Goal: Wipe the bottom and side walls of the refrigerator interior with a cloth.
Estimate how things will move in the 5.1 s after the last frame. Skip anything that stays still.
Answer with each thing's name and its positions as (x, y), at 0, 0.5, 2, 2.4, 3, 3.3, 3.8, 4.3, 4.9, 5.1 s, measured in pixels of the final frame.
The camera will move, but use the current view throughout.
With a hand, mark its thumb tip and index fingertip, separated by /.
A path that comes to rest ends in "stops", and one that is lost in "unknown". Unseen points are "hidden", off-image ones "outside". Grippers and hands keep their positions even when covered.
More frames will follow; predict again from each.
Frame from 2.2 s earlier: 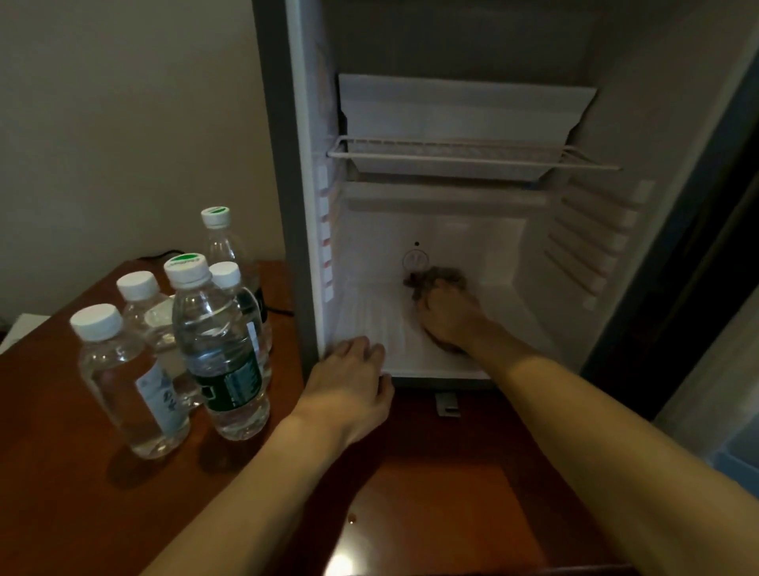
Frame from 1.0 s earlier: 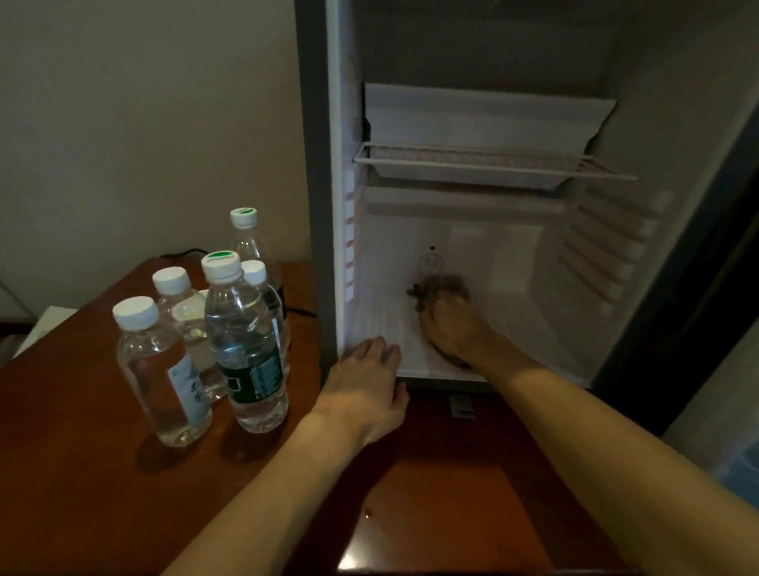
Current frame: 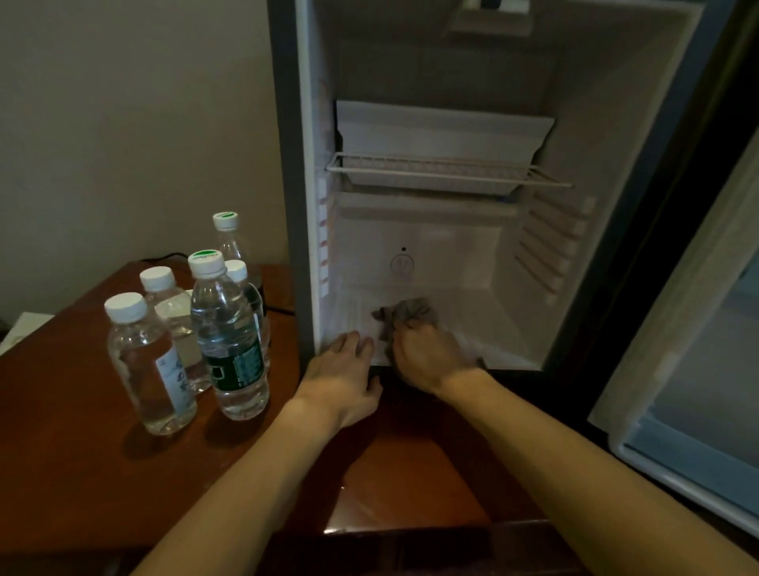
gray-brown cleaning cloth: (408, 317) (403, 291) (406, 324) (408, 331) (400, 289) (406, 323) (399, 305) (400, 288) (410, 331) (411, 306)
right hand: (395, 338)/(396, 329) (391, 311)/(394, 310) (401, 349)/(398, 339) (396, 363)/(399, 347) (397, 313)/(386, 297) (400, 360)/(394, 338) (399, 323)/(389, 323) (399, 304)/(391, 302) (399, 355)/(400, 351) (398, 326)/(396, 322)

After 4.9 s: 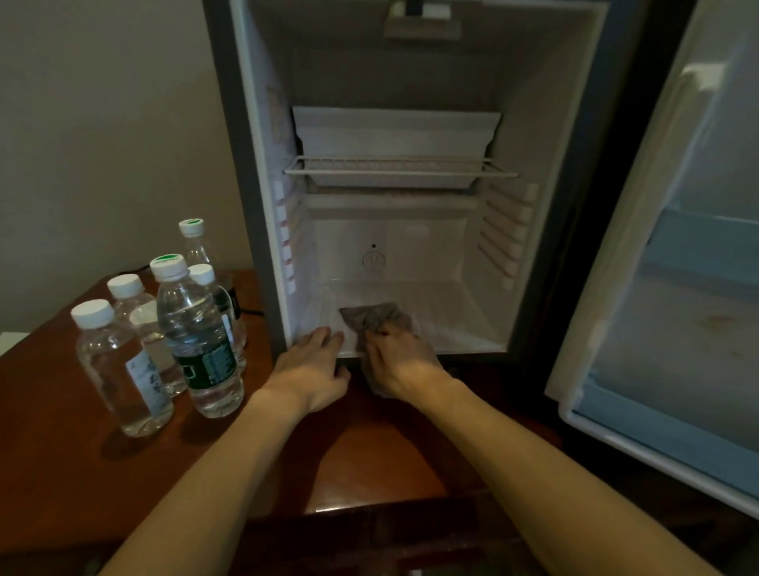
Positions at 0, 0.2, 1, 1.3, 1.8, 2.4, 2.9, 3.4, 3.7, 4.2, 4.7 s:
gray-brown cleaning cloth: (377, 322) (379, 299) (386, 328) (378, 310) (371, 283) (352, 326) (344, 285) (350, 315) (352, 323) (350, 284) (347, 313)
left hand: (350, 367)/(342, 329) (349, 363)/(343, 324) (349, 373)/(344, 328) (345, 374)/(343, 327) (342, 373)/(344, 325) (313, 387)/(313, 349) (319, 380)/(320, 339) (321, 390)/(320, 348) (318, 391)/(315, 358) (319, 379)/(317, 350) (318, 393)/(319, 354)
right hand: (367, 345)/(370, 342) (367, 319)/(367, 316) (382, 365)/(376, 346) (365, 330)/(365, 322) (358, 302)/(360, 298) (338, 360)/(343, 343) (331, 300)/(339, 305) (334, 341)/(339, 321) (336, 355)/(348, 351) (338, 300)/(349, 310) (344, 338)/(348, 335)

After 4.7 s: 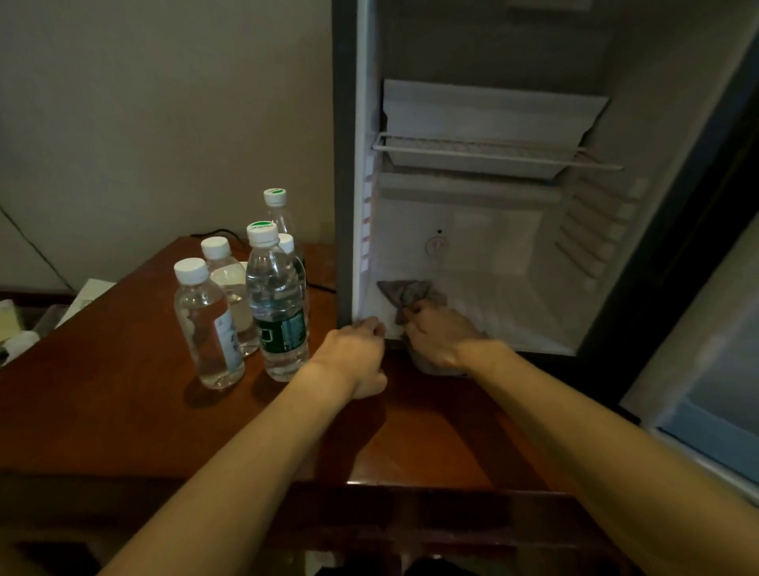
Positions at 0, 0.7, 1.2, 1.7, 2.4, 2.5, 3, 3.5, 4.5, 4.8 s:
gray-brown cleaning cloth: (412, 297) (408, 272) (406, 288) (405, 307) (404, 271) (400, 279) (407, 304) (407, 273) (396, 302) (392, 278)
right hand: (407, 321)/(409, 318) (397, 287)/(401, 288) (403, 316)/(399, 304) (400, 340)/(399, 319) (392, 294)/(391, 279) (392, 303)/(391, 281) (403, 331)/(405, 325) (402, 295)/(406, 293) (386, 326)/(382, 311) (380, 292)/(382, 286)

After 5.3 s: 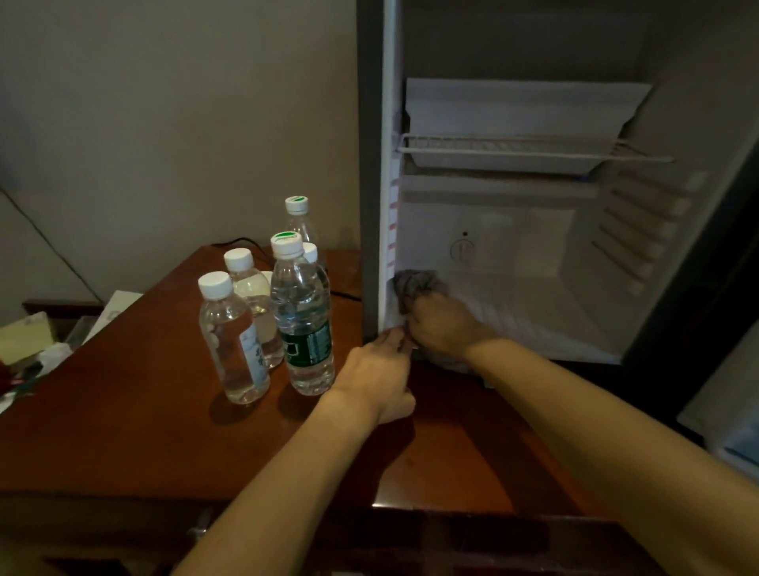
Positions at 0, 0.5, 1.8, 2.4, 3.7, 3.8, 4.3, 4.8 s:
gray-brown cleaning cloth: (419, 289) (419, 294) (425, 290) (426, 291) (444, 307) (440, 314) (434, 277) (436, 295)
right hand: (409, 316)/(410, 299) (410, 320)/(406, 294) (414, 316)/(417, 308) (420, 323)/(411, 280) (436, 347)/(436, 323) (437, 355)/(435, 326) (424, 298)/(426, 293) (427, 326)/(418, 283)

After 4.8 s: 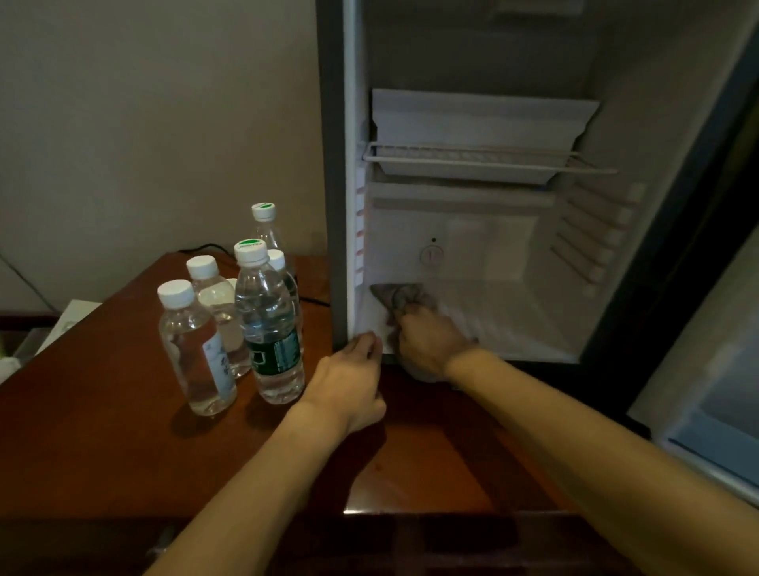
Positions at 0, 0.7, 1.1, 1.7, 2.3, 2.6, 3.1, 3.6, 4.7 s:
gray-brown cleaning cloth: (404, 300) (398, 283) (399, 285) (398, 313) (389, 280) (387, 304) (383, 288) (387, 287) (480, 285)
left hand: (380, 391)/(381, 335) (377, 390)/(376, 335) (381, 388)/(381, 332) (380, 394)/(377, 341) (386, 372)/(383, 330) (391, 377)/(381, 337) (386, 379)/(379, 323) (390, 386)/(380, 325) (440, 354)/(439, 323)
right hand: (397, 331)/(387, 289) (389, 305)/(395, 303) (394, 310)/(388, 287) (386, 346)/(379, 312) (378, 302)/(378, 289) (381, 329)/(379, 318) (375, 308)/(371, 293) (378, 308)/(380, 283) (463, 299)/(463, 286)

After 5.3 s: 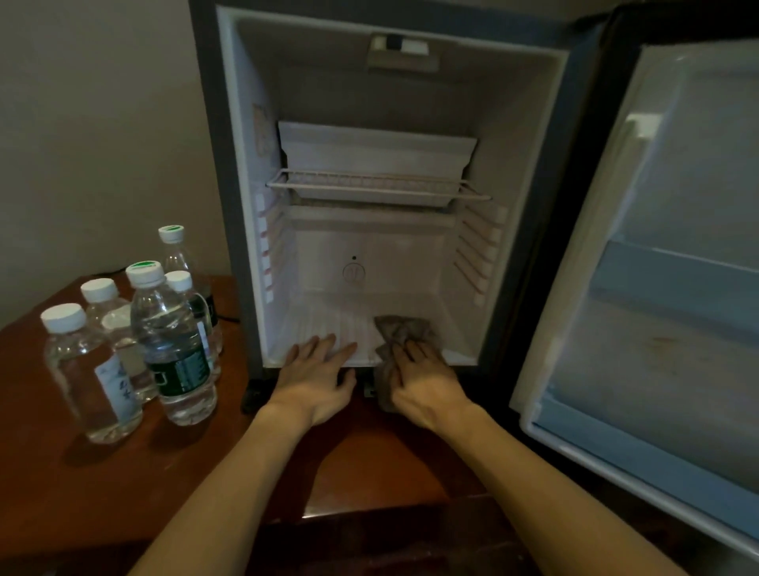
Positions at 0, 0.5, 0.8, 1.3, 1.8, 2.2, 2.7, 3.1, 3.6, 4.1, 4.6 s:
gray-brown cleaning cloth: (406, 337) (398, 306) (394, 296) (391, 333) (382, 302) (380, 297) (383, 336) (374, 304) (374, 311) (363, 329) (357, 294)
left hand: (355, 368)/(354, 338) (355, 371)/(353, 336) (354, 373)/(353, 338) (356, 375)/(353, 339) (352, 376)/(352, 335) (350, 379)/(353, 336) (351, 380)/(354, 338) (349, 380)/(350, 334) (352, 375)/(351, 338) (328, 374)/(325, 340) (328, 378)/(326, 337)
right hand: (395, 372)/(403, 360) (380, 322)/(385, 308) (375, 310)/(381, 298) (373, 362)/(383, 347) (365, 319)/(370, 311) (363, 314)/(367, 306) (371, 371)/(373, 351) (362, 319)/(363, 312) (359, 335)/(362, 329) (341, 350)/(346, 333) (339, 312)/(345, 308)

